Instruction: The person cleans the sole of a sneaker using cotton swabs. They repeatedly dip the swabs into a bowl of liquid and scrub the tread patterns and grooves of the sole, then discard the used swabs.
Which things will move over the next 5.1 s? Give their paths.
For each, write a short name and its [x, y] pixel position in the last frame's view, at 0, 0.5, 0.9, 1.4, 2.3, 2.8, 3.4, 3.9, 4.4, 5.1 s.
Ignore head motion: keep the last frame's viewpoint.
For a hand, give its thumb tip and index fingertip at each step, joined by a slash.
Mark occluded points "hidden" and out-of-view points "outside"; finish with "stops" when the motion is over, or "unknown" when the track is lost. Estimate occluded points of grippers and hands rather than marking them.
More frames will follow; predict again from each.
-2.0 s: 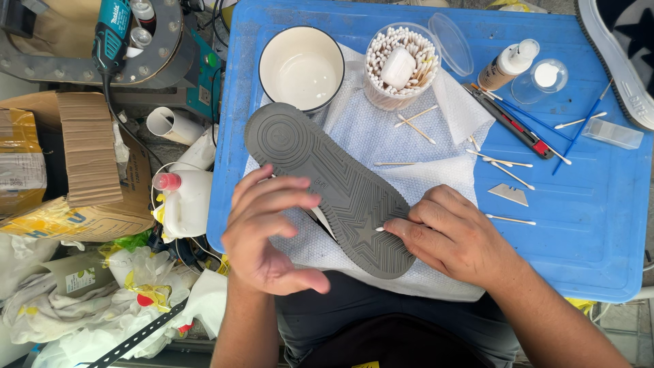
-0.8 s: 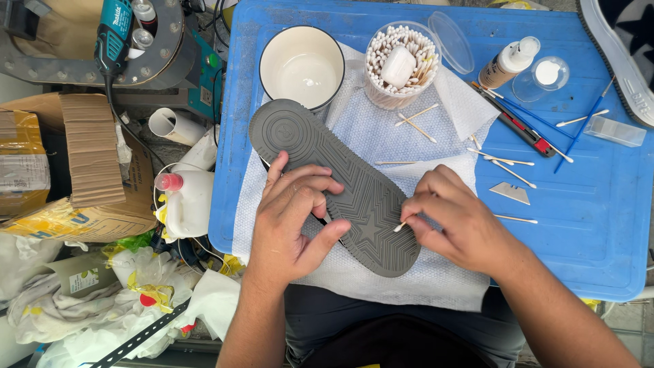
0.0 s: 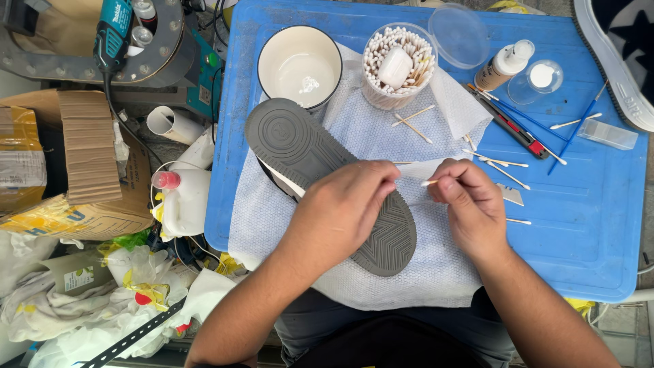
sneaker with gray sole: [325, 174] [328, 174] [330, 182] stops
wooden cotton swab: [437, 181] [436, 184] [437, 181] [414, 227] [415, 226] [414, 228] [410, 233] [406, 240] [390, 251] [389, 254]
left hand: [393, 195]/[392, 175] [378, 216]/[369, 203] [413, 274]/[389, 228] [394, 272]/[374, 208] [388, 306]/[367, 205] [396, 251]/[391, 222] [316, 162]/[316, 162] [340, 170]/[335, 171] [358, 178]/[337, 175] [359, 180]/[337, 176]
right hand: [446, 180]/[437, 183] [443, 186]/[435, 186] [442, 184]/[435, 182] [417, 234]/[418, 226] [415, 228]/[415, 221] [417, 233]/[412, 228] [407, 237]/[413, 227] [401, 242]/[405, 237] [391, 257]/[392, 248] [387, 255]/[390, 251]

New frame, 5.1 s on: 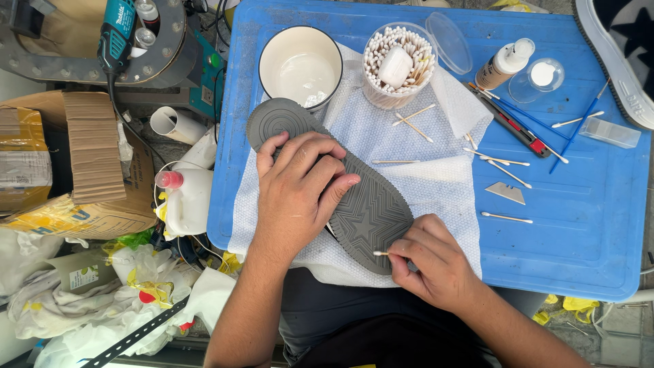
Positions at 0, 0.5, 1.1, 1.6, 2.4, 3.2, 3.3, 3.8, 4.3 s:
wooden cotton swab: [390, 254] [444, 211] [444, 209] [440, 211] [439, 211] [442, 208] [442, 209] [397, 238] [378, 223]
left hand: [360, 180]/[338, 176] [365, 272]/[382, 245] [382, 250]/[378, 242] [383, 288]/[362, 273] [377, 272]/[384, 242] [388, 242]/[386, 239] [392, 231]/[392, 225] [263, 126]/[259, 103] [261, 136]/[263, 97]
right hand: [389, 254]/[392, 251] [446, 210]/[441, 214] [447, 209]/[441, 211] [441, 212]/[436, 212] [440, 211]/[435, 214] [445, 209]/[440, 209] [444, 210]/[440, 211] [397, 242]/[398, 233] [380, 228]/[377, 218]

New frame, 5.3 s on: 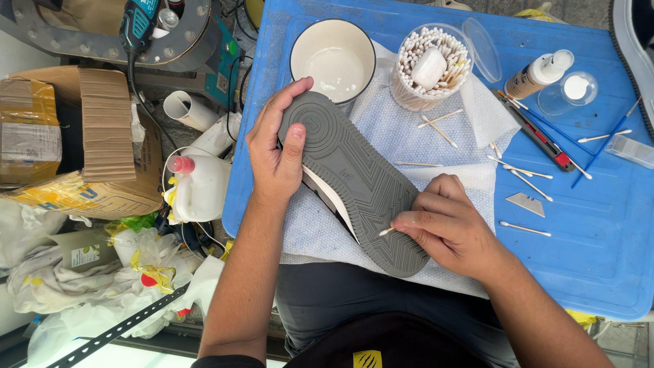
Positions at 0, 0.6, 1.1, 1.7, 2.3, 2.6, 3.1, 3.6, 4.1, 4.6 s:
wooden cotton swab: [393, 229] [401, 235] [411, 224] [391, 222] [380, 228] [377, 225] [369, 224] [383, 245] [392, 274] [469, 187]
right hand: [396, 234]/[392, 224] [407, 241]/[402, 230] [415, 231]/[414, 219] [393, 230]/[394, 217] [385, 233]/[379, 226] [384, 229]/[378, 223] [391, 239]/[373, 223] [389, 247]/[385, 239] [399, 277]/[398, 269] [377, 268]/[396, 202]

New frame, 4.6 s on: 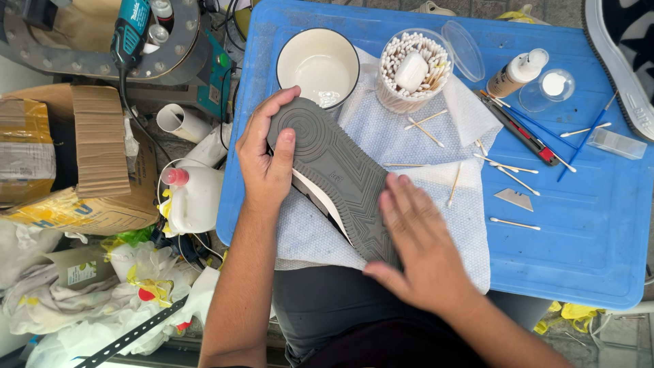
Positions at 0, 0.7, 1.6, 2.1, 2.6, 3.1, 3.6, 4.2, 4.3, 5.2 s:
left hand: [290, 127]/[289, 95] [294, 131]/[288, 98] [306, 184]/[283, 129] [275, 167]/[265, 161] [292, 169]/[289, 157] [284, 162]/[280, 157] [307, 194]/[309, 159] [296, 192]/[269, 204] [295, 190]/[277, 202] [358, 240]/[334, 185]
right hand: [367, 269]/[382, 202] [398, 271]/[401, 246] [388, 267]/[387, 223] [386, 268]/[386, 226] [385, 269]/[387, 226] [387, 270]/[386, 226] [385, 269]/[385, 224] [386, 267]/[387, 223] [386, 267]/[387, 224] [386, 266]/[396, 238]

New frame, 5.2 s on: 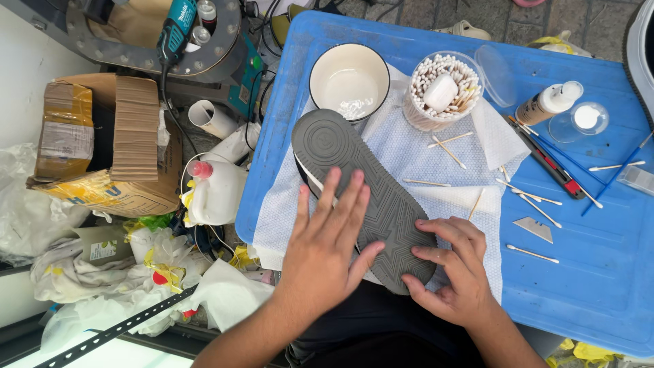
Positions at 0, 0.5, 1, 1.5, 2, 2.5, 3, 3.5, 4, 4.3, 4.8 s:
left hand: [378, 248]/[360, 192] [377, 270]/[377, 256] [377, 231]/[382, 209] [391, 224]/[379, 199] [320, 339]/[302, 318] [387, 289]/[371, 221] [382, 281]/[370, 218] [374, 269]/[372, 215] [374, 268]/[373, 212] [373, 268]/[374, 206] [372, 266]/[372, 202]
right hand: [402, 278]/[416, 251] [409, 269]/[417, 245] [409, 269]/[416, 246] [406, 270]/[414, 246] [408, 269]/[416, 246] [390, 271]/[380, 238] [389, 277]/[375, 250] [385, 286]/[374, 254] [378, 297]/[372, 251] [387, 315]/[381, 267] [386, 310]/[377, 264]

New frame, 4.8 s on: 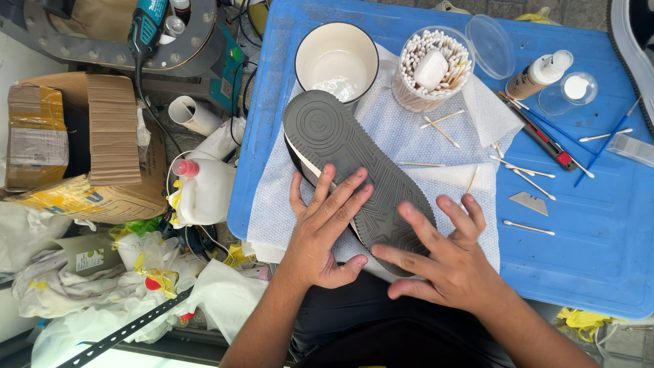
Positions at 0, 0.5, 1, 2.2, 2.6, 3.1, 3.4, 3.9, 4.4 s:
sneaker with gray sole: [360, 182] [358, 182] [362, 181] [358, 182] [359, 182] [356, 178] [373, 179] [388, 175] [365, 178]
trapezoid utility blade: [529, 202] [529, 202] [529, 202] [529, 202] [529, 202] [529, 202] [534, 199] [540, 193] [492, 209]
left hand: [371, 254]/[367, 189] [367, 253]/[368, 191] [371, 268]/[384, 249] [345, 295]/[328, 279] [379, 267]/[391, 243] [371, 260]/[368, 248] [326, 118]/[319, 118] [355, 116]/[350, 89] [329, 115]/[330, 96]
right hand: [388, 296]/[376, 252] [394, 298]/[383, 260] [436, 250]/[438, 224] [435, 244]/[435, 221] [434, 243]/[436, 222] [550, 218]/[554, 203] [524, 216]/[516, 191] [556, 206]/[561, 191] [490, 222]/[494, 198]

